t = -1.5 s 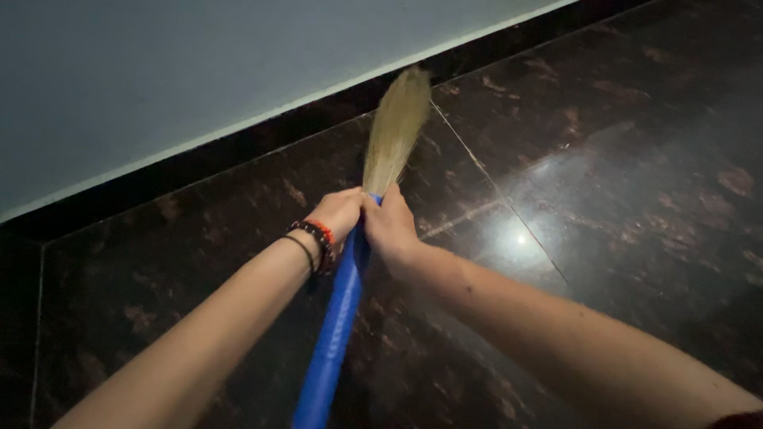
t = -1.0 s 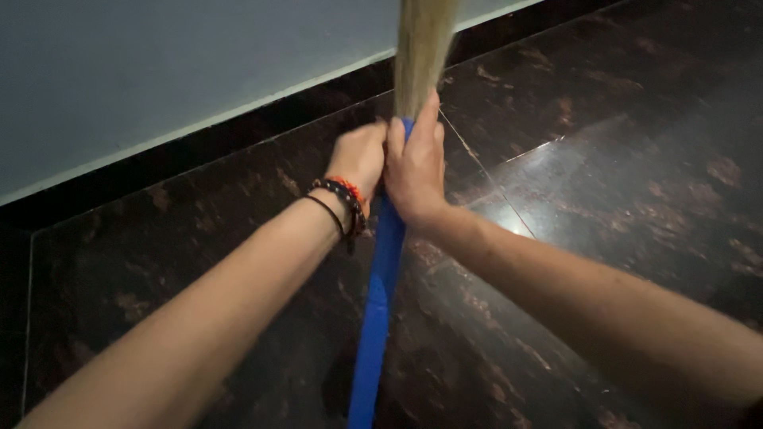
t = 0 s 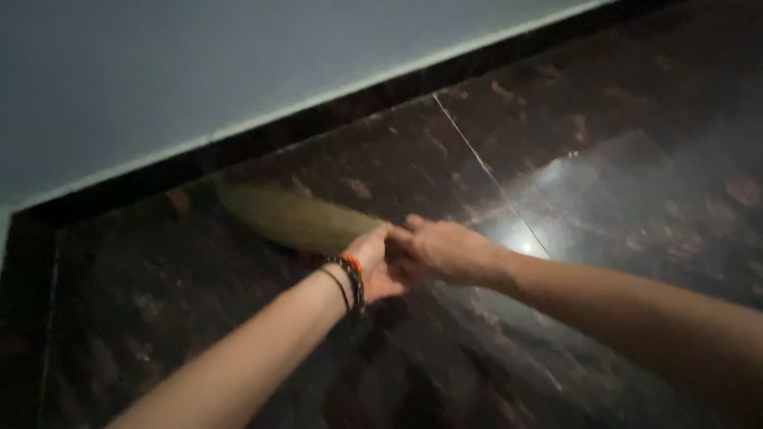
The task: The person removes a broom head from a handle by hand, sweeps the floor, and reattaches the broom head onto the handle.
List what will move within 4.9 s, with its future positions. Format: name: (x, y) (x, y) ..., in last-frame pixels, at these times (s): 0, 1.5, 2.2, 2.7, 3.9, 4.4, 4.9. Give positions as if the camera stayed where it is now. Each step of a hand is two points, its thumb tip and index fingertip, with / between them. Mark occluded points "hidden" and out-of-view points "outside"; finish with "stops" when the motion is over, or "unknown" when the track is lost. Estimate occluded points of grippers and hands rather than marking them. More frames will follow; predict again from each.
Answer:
grass broom with blue handle: (384, 236) (469, 183) (534, 174) (521, 150) (414, 205) (408, 228) (382, 217)
left hand: (391, 227)/(414, 240) (376, 200)/(378, 204) (393, 184)/(402, 204) (441, 132)/(438, 158) (413, 219)/(419, 193) (415, 245)/(432, 202) (393, 230)/(390, 191)
right hand: (396, 271)/(385, 233) (475, 189)/(476, 181) (519, 176)/(532, 186) (522, 110)/(526, 118) (428, 205)/(433, 179) (438, 225)/(450, 199) (416, 223)/(408, 183)

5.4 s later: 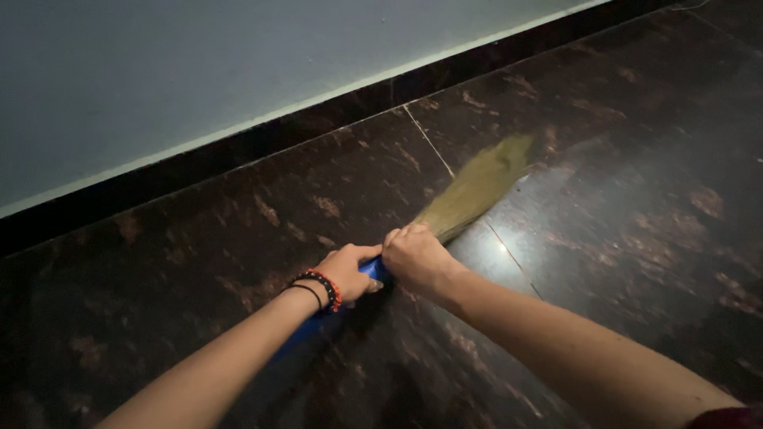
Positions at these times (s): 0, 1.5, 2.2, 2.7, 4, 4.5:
grass broom with blue handle: (374, 267) (381, 260) (426, 291) (386, 243) (455, 200) (468, 248)
left hand: (375, 287)/(381, 248) (377, 283)/(389, 236) (420, 314)/(430, 269) (374, 269)/(384, 221) (450, 223)/(451, 183) (459, 268)/(466, 234)
right hand: (411, 271)/(410, 245) (414, 253)/(405, 233) (456, 271)/(458, 271) (416, 223)/(414, 210) (466, 182)/(460, 179) (491, 231)/(489, 233)

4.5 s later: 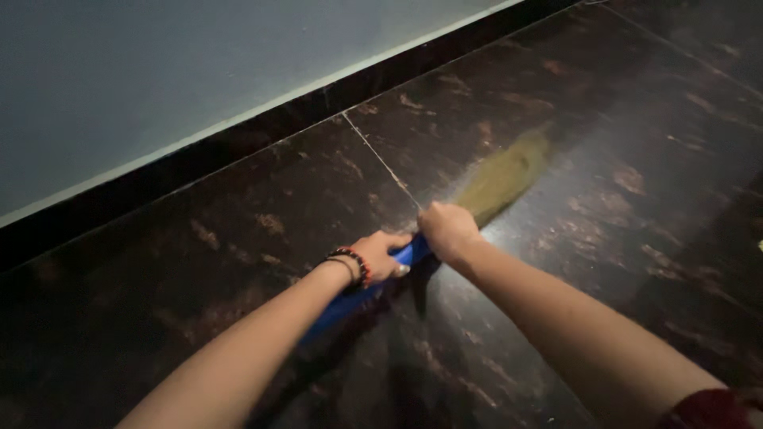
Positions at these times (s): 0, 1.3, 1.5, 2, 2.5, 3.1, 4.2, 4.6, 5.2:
grass broom with blue handle: (412, 250) (356, 309) (358, 313) (308, 318) (347, 343) (312, 345) (241, 336) (243, 332) (237, 316)
left hand: (403, 272)/(409, 237) (338, 333)/(362, 289) (339, 338)/(366, 293) (286, 351)/(310, 300) (325, 378)/(345, 328) (285, 371)/(303, 326) (194, 379)/(223, 321) (204, 369)/(228, 317) (199, 357)/(221, 306)
right hand: (433, 231)/(432, 232) (394, 294)/(399, 271) (401, 313)/(401, 295) (359, 321)/(337, 276) (379, 334)/(374, 303) (383, 336)/(370, 293) (499, 298)/(503, 271) (507, 297)/(507, 303) (534, 298)/(525, 304)

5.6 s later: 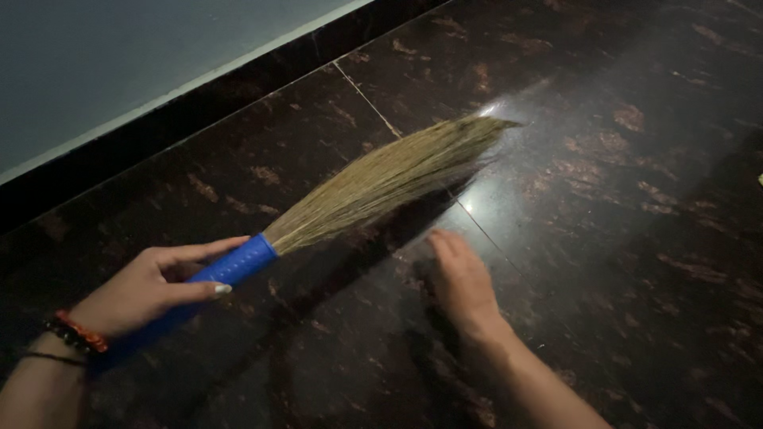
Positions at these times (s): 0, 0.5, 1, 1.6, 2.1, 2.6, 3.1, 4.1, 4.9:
grass broom with blue handle: (256, 253) (242, 255) (252, 259) (278, 252) (345, 247) (394, 251) (369, 164) (265, 98) (307, 76)
left hand: (236, 283)/(238, 240) (220, 290)/(225, 244) (232, 294)/(241, 248) (261, 287)/(268, 238) (332, 280)/(340, 232) (381, 284)/(395, 231) (347, 186)/(358, 152) (243, 120)/(249, 92) (289, 81)/(298, 45)
right hand: (443, 259)/(430, 236) (377, 285)/(363, 270) (400, 288)/(390, 262) (364, 286)/(371, 278) (391, 234)/(386, 194) (443, 233)/(439, 214) (411, 167)/(413, 136) (303, 91)/(297, 67) (343, 79)/(333, 51)

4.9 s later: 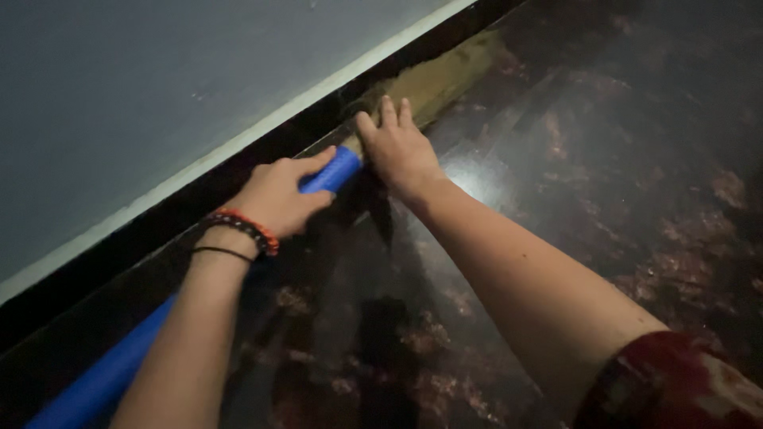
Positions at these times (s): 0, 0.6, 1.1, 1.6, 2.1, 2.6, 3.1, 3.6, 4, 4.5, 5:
grass broom with blue handle: (342, 164) (437, 170) (447, 220) (420, 237) (367, 220) (466, 241) (490, 281) (520, 288) (624, 238) (633, 224) outside
left hand: (329, 194)/(337, 135) (419, 199)/(434, 154) (429, 250)/(452, 206) (393, 278)/(422, 223) (351, 257)/(365, 202) (445, 272)/(466, 222) (469, 313)/(494, 267) (518, 344)/(555, 275) (623, 293)/(637, 226) (617, 278)/(616, 221) outside
right hand: (382, 153)/(367, 115) (471, 162)/(471, 134) (486, 206)/(491, 183) (471, 223)/(478, 198) (413, 203)/(414, 178) (505, 226)/(508, 208) (534, 277)/(542, 252) (558, 275)/(569, 260) (655, 233)/(682, 192) (654, 235)/(677, 204) outside

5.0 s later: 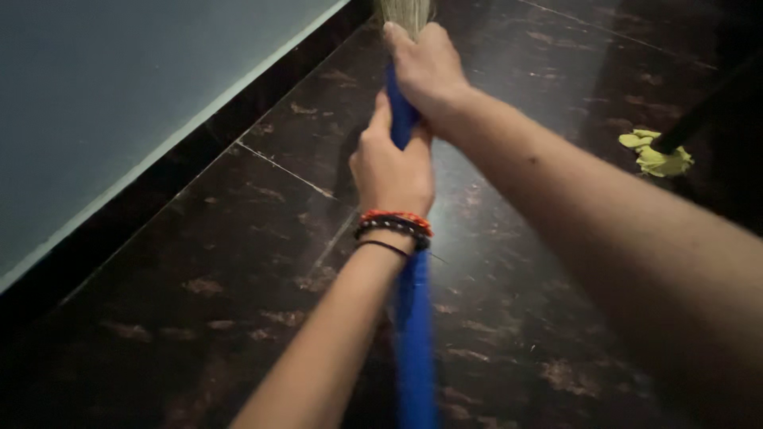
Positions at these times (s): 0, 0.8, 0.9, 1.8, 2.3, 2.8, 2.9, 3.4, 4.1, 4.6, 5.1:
grass broom with blue handle: (403, 107) (407, 241) (398, 248) (462, 295) (507, 276) (485, 308) (500, 309) (582, 274) (507, 345) (578, 352) (554, 342)
left hand: (424, 120)/(396, 79) (359, 232)/(373, 227) (349, 234)/(365, 228) (363, 250)/(355, 259) (374, 257)/(361, 269) (370, 254)/(356, 262) (371, 256)/(359, 264) (375, 262)/(363, 263) (368, 265)/(349, 267) (381, 267)/(372, 266) (418, 273)/(420, 270)
right hand: (394, 28)/(401, 57) (393, 256)/(414, 240) (388, 267)/(410, 246) (451, 306)/(474, 291) (490, 286)/(519, 276) (470, 320)/(496, 311) (482, 317)/(508, 308) (560, 278)/(589, 279) (494, 358)/(515, 341) (562, 362)/(584, 348) (526, 347)/(557, 345)

